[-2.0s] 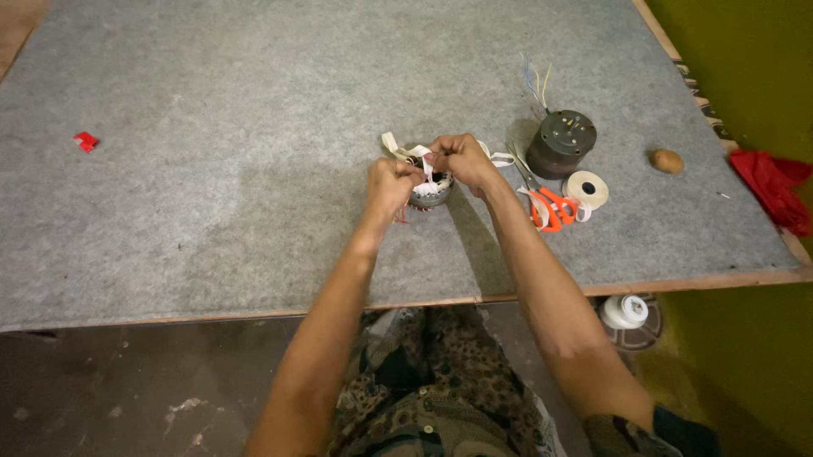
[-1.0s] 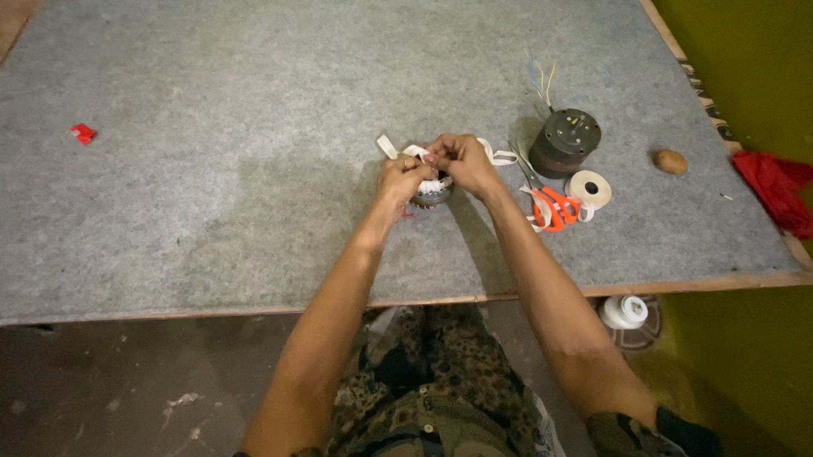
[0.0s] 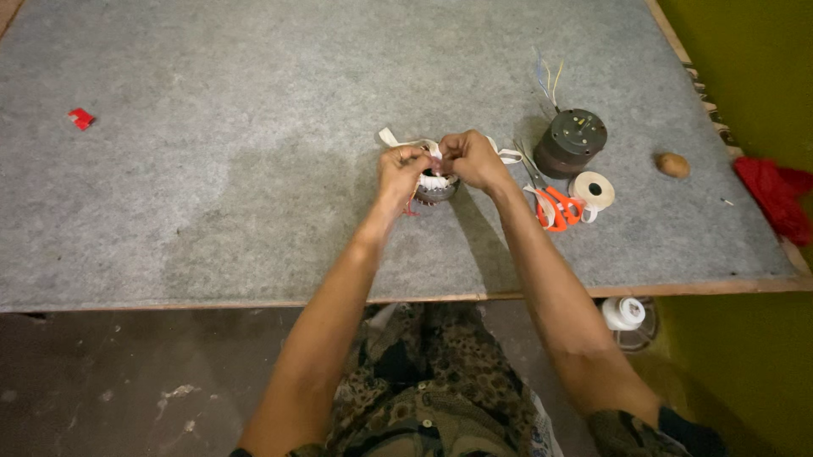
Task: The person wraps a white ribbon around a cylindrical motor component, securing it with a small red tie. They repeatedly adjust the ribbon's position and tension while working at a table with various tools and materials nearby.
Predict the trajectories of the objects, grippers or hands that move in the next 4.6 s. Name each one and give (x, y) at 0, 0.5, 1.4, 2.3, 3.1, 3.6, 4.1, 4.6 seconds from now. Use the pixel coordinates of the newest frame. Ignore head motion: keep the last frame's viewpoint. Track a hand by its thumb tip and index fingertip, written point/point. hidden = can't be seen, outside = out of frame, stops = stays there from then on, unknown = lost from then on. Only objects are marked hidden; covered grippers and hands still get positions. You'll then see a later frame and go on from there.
left hand: (431, 159)/(435, 157) (444, 195)/(435, 184) (452, 190)/(437, 183) (447, 186)/(437, 179) (444, 201)/(434, 186) (445, 185)/(436, 179) (441, 189)/(435, 187) (427, 185)/(426, 175)
right hand: (436, 168)/(440, 165) (432, 162)/(441, 167) (435, 166)/(445, 162) (433, 162)/(442, 161) (432, 162)/(446, 163) (435, 162)/(442, 160) (441, 163)/(446, 148) (442, 183)/(453, 181)

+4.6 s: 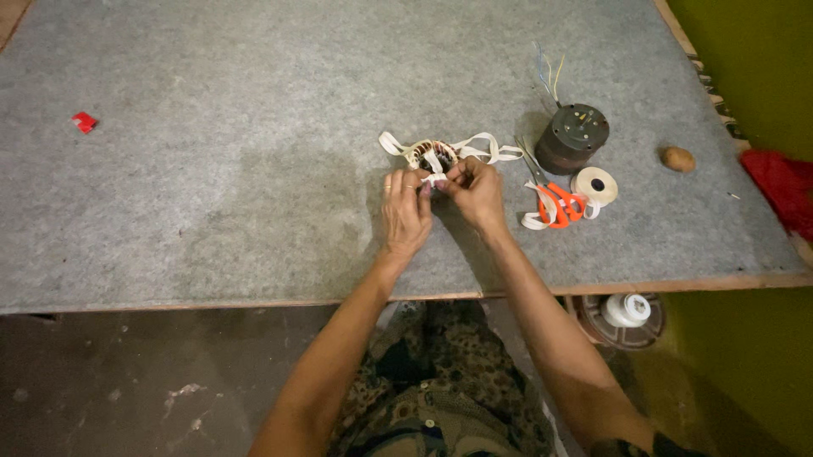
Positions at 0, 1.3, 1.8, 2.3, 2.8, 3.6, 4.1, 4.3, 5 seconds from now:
left hand: (425, 184)/(423, 175) (430, 199)/(432, 189) (424, 197)/(432, 188) (428, 184)/(434, 191) (435, 186)/(441, 197) (429, 185)/(433, 187) (430, 188)/(433, 193) (428, 178)/(434, 188) (428, 188)/(431, 186)
right hand: (441, 182)/(451, 180) (439, 190)/(444, 192) (439, 188)/(448, 190) (441, 201)/(439, 201) (447, 181)/(443, 188) (445, 183)/(445, 186) (444, 176)/(439, 180) (443, 185)/(439, 178) (437, 198)/(431, 198)

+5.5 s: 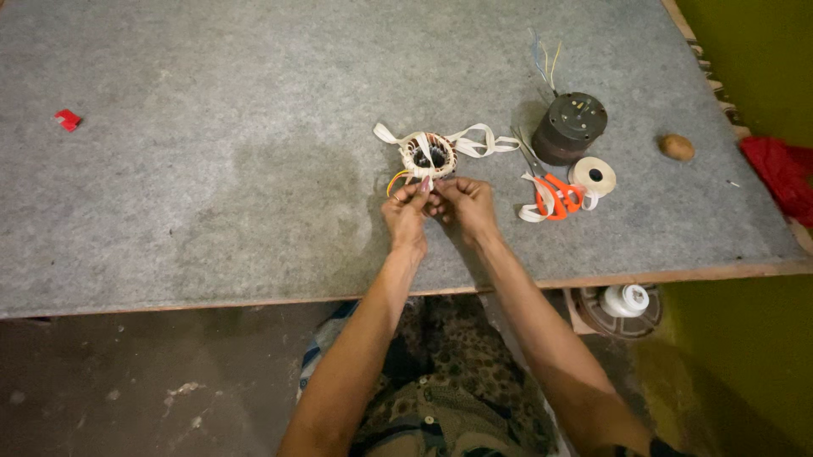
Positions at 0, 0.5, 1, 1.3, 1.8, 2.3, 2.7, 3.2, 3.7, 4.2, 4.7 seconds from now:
long white ribbon: (426, 151) (425, 150) (426, 150) (424, 146) (413, 145) (413, 142) (424, 134) (420, 135) (422, 136) (422, 129) (409, 123)
ring-shaped motor stator with windings: (427, 157) (426, 157) (428, 157) (425, 159) (426, 164) (426, 164) (430, 165) (429, 166) (434, 171) (436, 172) (429, 175)
left hand: (426, 184)/(429, 185) (422, 181)/(425, 183) (429, 183)/(430, 190) (428, 189)/(427, 194) (428, 190)/(428, 190) (429, 191)/(428, 186) (430, 191)/(427, 186) (431, 194)/(428, 189) (416, 154)/(408, 146) (437, 144)/(427, 140) (415, 136)/(406, 133)
right hand: (441, 184)/(435, 189) (437, 187)/(434, 193) (436, 194)/(437, 192) (445, 154)/(447, 151) (429, 158)/(442, 148) (425, 154)/(430, 147) (437, 133)/(433, 126) (429, 136)/(428, 131) (428, 138)/(425, 136) (422, 125)/(419, 122) (427, 160)/(435, 151)

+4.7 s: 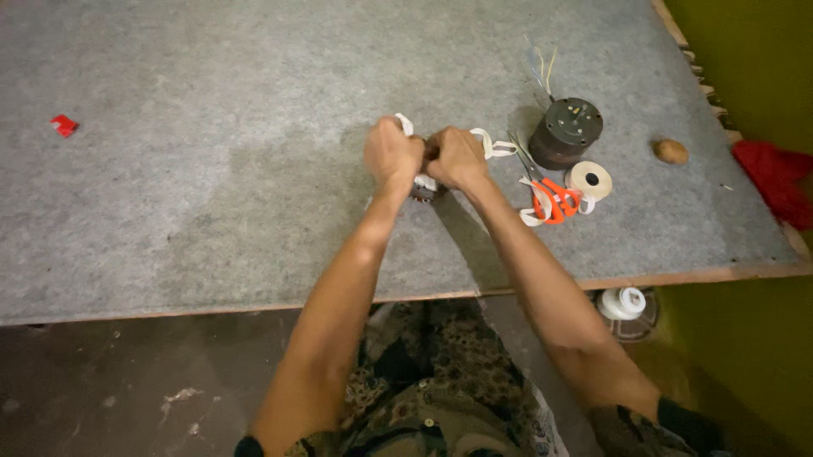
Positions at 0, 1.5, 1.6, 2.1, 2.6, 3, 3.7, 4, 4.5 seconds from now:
long white ribbon: (405, 126) (407, 150) (411, 147) (414, 136) (415, 134) (417, 131) stops
left hand: (411, 138)/(403, 135) (441, 187)/(427, 171) (442, 182)/(429, 169) (437, 191)/(427, 176) (425, 185)/(433, 170) (437, 189)/(435, 173) stops
right hand: (423, 162)/(432, 153) (420, 146)/(412, 140) (418, 148)/(416, 141) (423, 134)/(421, 132) (424, 134)/(424, 131) (423, 131)/(425, 128) stops

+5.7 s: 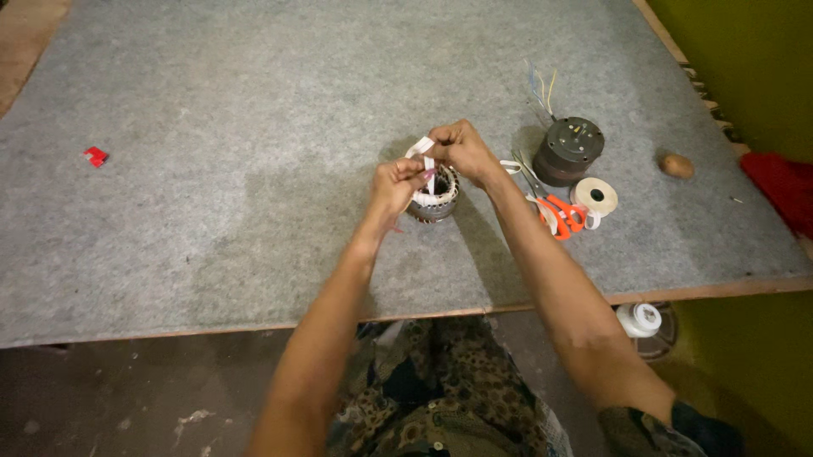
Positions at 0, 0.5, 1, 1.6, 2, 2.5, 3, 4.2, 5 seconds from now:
left hand: (432, 173)/(432, 167) (438, 175)/(433, 174) (413, 165)/(415, 165) (416, 157)/(416, 157) (419, 157)/(419, 159) (414, 161)/(416, 161) (415, 150)/(413, 154) (437, 198)/(427, 189) (439, 188)/(421, 179)
right hand: (428, 153)/(430, 158) (431, 135)/(429, 137) (440, 143)/(431, 135) (422, 181)/(423, 170) (424, 180)/(428, 169) (424, 186)/(421, 180) (415, 183)/(429, 183) (418, 155)/(429, 169) (422, 163)/(438, 171)

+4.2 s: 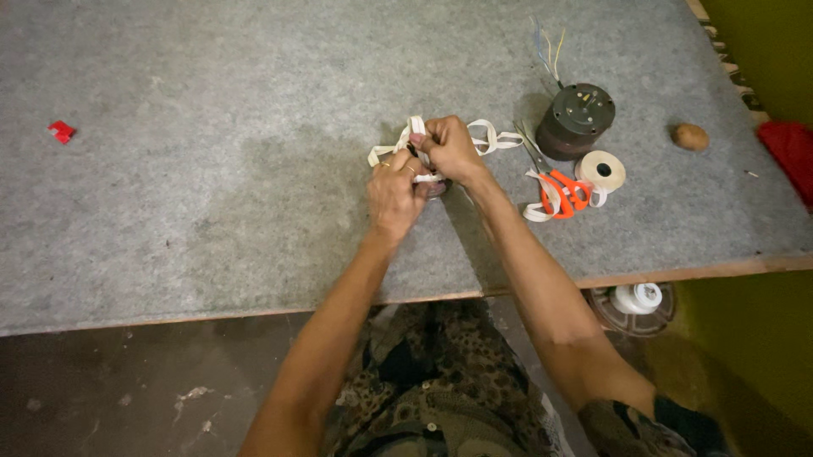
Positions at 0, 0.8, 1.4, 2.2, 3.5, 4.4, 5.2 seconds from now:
long white ribbon: (417, 127) (420, 137) (427, 129) (446, 226) (415, 245) (450, 280) (445, 281)
left hand: (433, 183)/(422, 175) (435, 173)/(414, 164) (432, 163)/(423, 157) (411, 157)/(415, 151) (409, 158)/(415, 152) (418, 164)/(415, 160) (415, 163)/(414, 158)
right hand: (412, 136)/(423, 152) (416, 146)/(434, 154) (424, 121)/(423, 125) (444, 283)/(436, 267) (419, 274)/(413, 274) (494, 139)/(497, 136) (455, 207)/(449, 202)

